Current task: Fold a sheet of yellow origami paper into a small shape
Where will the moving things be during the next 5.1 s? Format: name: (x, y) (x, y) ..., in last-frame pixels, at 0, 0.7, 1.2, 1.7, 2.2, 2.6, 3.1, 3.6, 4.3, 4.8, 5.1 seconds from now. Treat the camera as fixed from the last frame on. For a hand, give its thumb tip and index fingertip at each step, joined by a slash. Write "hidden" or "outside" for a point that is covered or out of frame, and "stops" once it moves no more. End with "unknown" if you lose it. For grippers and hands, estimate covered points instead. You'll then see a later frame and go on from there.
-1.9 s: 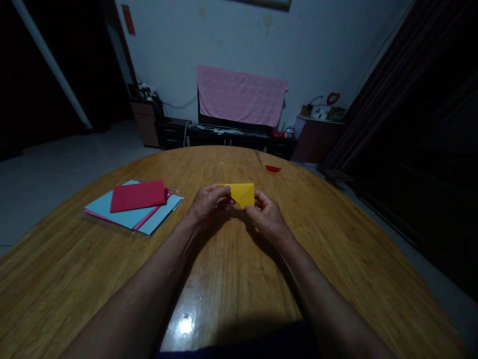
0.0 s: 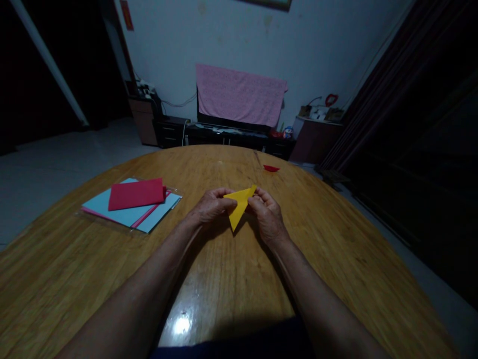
folded yellow origami paper: (239, 206) (235, 218) (239, 212) (241, 209) (242, 208) (244, 206) (241, 213) (239, 214) (236, 222) (242, 225) (243, 226)
left hand: (237, 205)/(238, 200) (241, 201)/(238, 201) (245, 199)/(244, 202) (243, 194)/(242, 195) (243, 193)/(246, 193) (241, 193)/(245, 193) (239, 193)/(245, 192) (241, 191)/(241, 191) (241, 196)/(237, 204) (243, 198)/(238, 206) (243, 200)/(238, 207)
right hand: (249, 197)/(250, 189) (240, 200)/(241, 195) (245, 197)/(245, 194) (247, 195)/(246, 193) (247, 196)/(246, 193) (246, 196)/(244, 193) (244, 196)/(243, 196) (244, 198)/(243, 198) (243, 202)/(241, 205) stops

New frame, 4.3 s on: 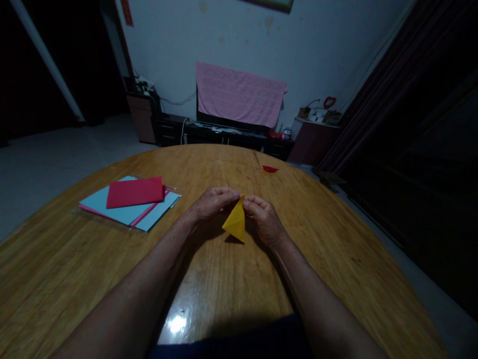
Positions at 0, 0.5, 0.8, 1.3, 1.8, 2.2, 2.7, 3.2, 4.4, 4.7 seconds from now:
folded yellow origami paper: (236, 221) (242, 225) (243, 226) (243, 227) (242, 227) (241, 231) (243, 228) (244, 223) stops
left hand: (241, 196)/(237, 204) (244, 198)/(238, 206) (243, 200)/(238, 207) (243, 200)/(238, 207) (241, 201)/(237, 207) (237, 205)/(236, 210) (240, 206)/(239, 204) (241, 206)/(239, 201) stops

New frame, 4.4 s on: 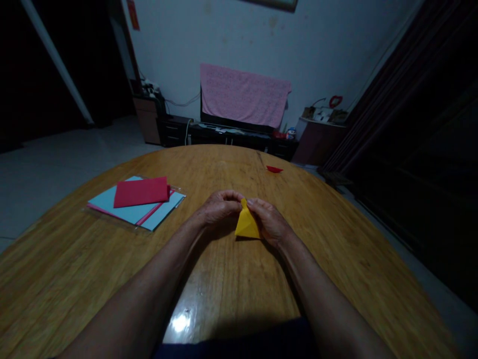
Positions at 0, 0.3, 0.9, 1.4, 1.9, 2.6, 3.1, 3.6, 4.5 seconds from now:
left hand: (245, 210)/(245, 202) (247, 209)/(246, 202) (248, 209)/(248, 202) (248, 203)/(245, 202) (243, 202)/(240, 199) (244, 200)/(244, 199) (244, 196)/(241, 201) (244, 196)/(245, 201) (247, 198)/(246, 203)

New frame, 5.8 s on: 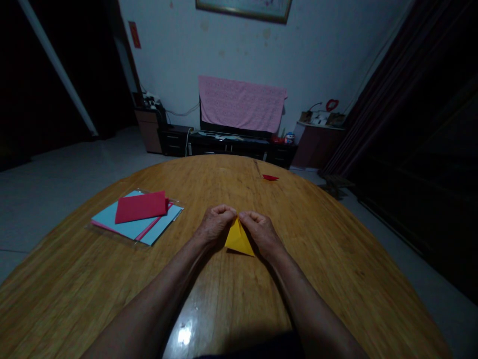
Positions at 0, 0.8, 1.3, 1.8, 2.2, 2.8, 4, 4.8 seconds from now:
right hand: (240, 214)/(237, 218) (240, 214)/(236, 221) (242, 214)/(240, 219) (240, 214)/(241, 220) (241, 214)/(242, 218) (247, 211)/(247, 214) (242, 214)/(243, 214) (241, 215)/(243, 213)

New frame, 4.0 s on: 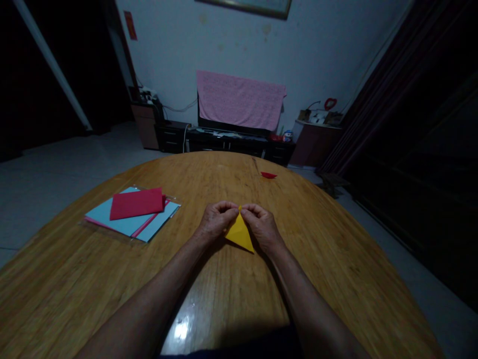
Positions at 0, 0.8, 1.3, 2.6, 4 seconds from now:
folded yellow origami paper: (240, 232) (239, 234) (237, 234) (237, 236) (231, 237)
right hand: (240, 210)/(241, 210) (239, 212)/(241, 209) (240, 211)/(239, 210) (236, 215)/(238, 217) (233, 217)/(233, 222)

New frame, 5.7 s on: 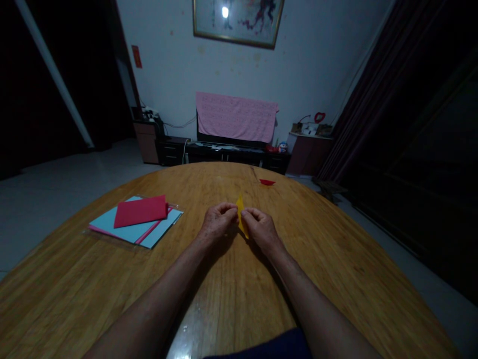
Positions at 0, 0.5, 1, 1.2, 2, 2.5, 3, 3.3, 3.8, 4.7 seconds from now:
folded yellow origami paper: (240, 215) (241, 216) (240, 214) (238, 212) (237, 217) (238, 221) (240, 228) stops
left hand: (242, 211)/(239, 211) (243, 211)/(238, 209) (243, 212)/(238, 208) (243, 210)/(238, 207) (241, 210)/(234, 197) (242, 210)/(238, 202) (242, 215)/(242, 207) stops
right hand: (242, 211)/(239, 214) (242, 211)/(239, 214) (241, 213)/(240, 214) (240, 215)/(240, 214) (238, 215)/(237, 214) (236, 217)/(237, 215) (235, 220)/(235, 208) (233, 223)/(232, 208) (234, 223)/(230, 213) (235, 222)/(230, 213)

